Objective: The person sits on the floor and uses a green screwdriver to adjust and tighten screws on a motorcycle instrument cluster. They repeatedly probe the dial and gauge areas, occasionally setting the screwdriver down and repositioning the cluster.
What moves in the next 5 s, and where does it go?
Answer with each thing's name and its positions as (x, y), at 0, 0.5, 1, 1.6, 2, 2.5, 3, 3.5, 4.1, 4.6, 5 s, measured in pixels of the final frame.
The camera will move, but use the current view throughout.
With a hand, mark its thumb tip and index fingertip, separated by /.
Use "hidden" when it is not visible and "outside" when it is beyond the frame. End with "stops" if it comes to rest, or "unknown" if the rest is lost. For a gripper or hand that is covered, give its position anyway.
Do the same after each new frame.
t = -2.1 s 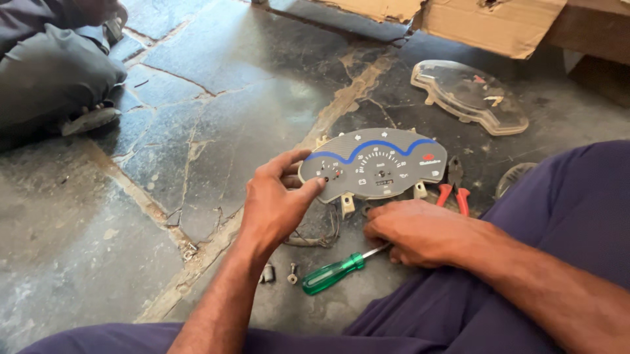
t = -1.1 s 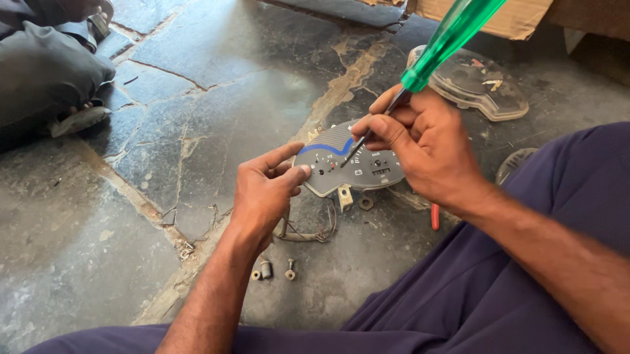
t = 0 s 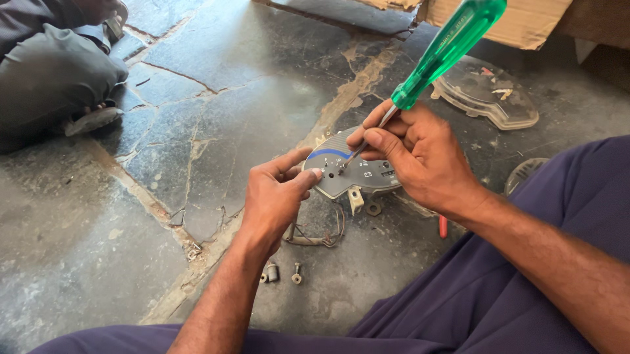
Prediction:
green-handled screwdriver: (408, 92) (393, 98) (365, 78) (374, 72) (365, 250) (364, 290) stops
left hand: (317, 174)/(310, 149) (340, 194)/(305, 146) (338, 195)/(303, 150) (337, 195)/(305, 147) (337, 196)/(306, 145) (334, 190)/(303, 151) (331, 191)/(303, 151) (334, 192)/(304, 150) (333, 184)/(304, 148) (338, 181)/(308, 146) (342, 187)/(294, 139)
right hand: (370, 132)/(364, 130) (355, 136)/(361, 125) (339, 123)/(339, 125) (337, 125)/(344, 133) (404, 279)/(418, 261) (347, 172)/(341, 160) (337, 174)/(340, 164) (336, 177)/(336, 163) (344, 184)/(340, 155) (344, 189)/(334, 133) (349, 183)/(340, 126)

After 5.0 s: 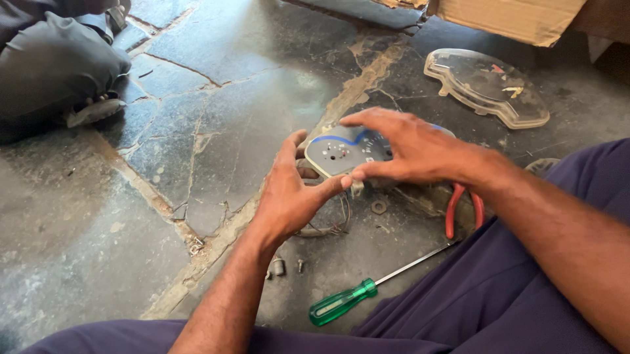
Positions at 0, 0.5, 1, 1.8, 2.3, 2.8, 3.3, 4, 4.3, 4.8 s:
green-handled screwdriver: (367, 288) (365, 290) (400, 229) (395, 53) (385, 67) (381, 71) (379, 75) (390, 65) (386, 69) (385, 72)
left hand: (348, 183)/(300, 132) (341, 176)/(307, 140) (326, 166)/(313, 144) (313, 160)/(310, 138) (315, 160)/(313, 137) (313, 159)/(314, 137) (314, 159)/(314, 135) (315, 160)/(317, 134) (315, 161)/(317, 134) (319, 165)/(315, 131)
right hand: (355, 179)/(347, 120) (401, 293)/(392, 269) (434, 222)/(427, 222) (371, 77)/(379, 62) (362, 96)/(368, 81) (359, 102)/(362, 82) (356, 103)/(363, 87) (366, 95)/(372, 78) (364, 100)/(370, 82) (363, 102)/(370, 84)

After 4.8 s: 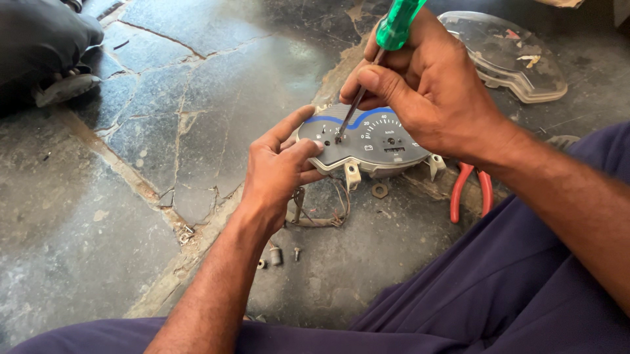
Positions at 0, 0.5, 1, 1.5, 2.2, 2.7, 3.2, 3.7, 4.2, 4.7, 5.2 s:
green-handled screwdriver: (392, 34) (389, 28) (394, 29) (346, 117) (334, 138) (336, 141) (335, 143) (331, 149) (330, 149) (332, 149) (334, 145)
left hand: (316, 147)/(311, 109) (344, 169)/(313, 109) (343, 168)/(314, 109) (343, 167)/(315, 126) (349, 168)/(320, 109) (348, 169)/(321, 108) (351, 168)/(325, 106) (350, 167)/(329, 108) (350, 169)/(326, 110) (347, 167)/(315, 114) (346, 168)/(320, 118)
right hand: (364, 72)/(373, 50) (363, 68)/(374, 46) (357, 60)/(363, 57) (347, 140)/(341, 131) (345, 146)/(347, 133) (346, 153)/(354, 132) (352, 144)/(332, 129) (347, 150)/(332, 123) (342, 150)/(332, 125) (343, 152)/(332, 126) (351, 145)/(320, 114)

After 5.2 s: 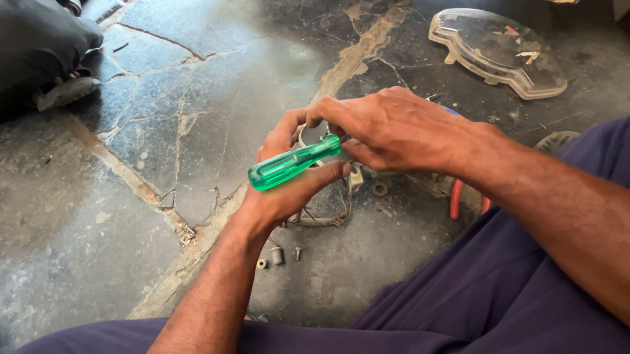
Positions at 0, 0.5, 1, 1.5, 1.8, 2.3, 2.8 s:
green-handled screwdriver: (330, 146) (328, 152) (329, 152) (330, 151) (329, 149) (328, 150) (364, 147)
right hand: (347, 145)/(316, 116) (344, 150)/(322, 121) (349, 154)/(319, 112) (351, 151)/(326, 116) (346, 141)/(325, 115) (346, 144)/(328, 118) (379, 176)/(361, 173)

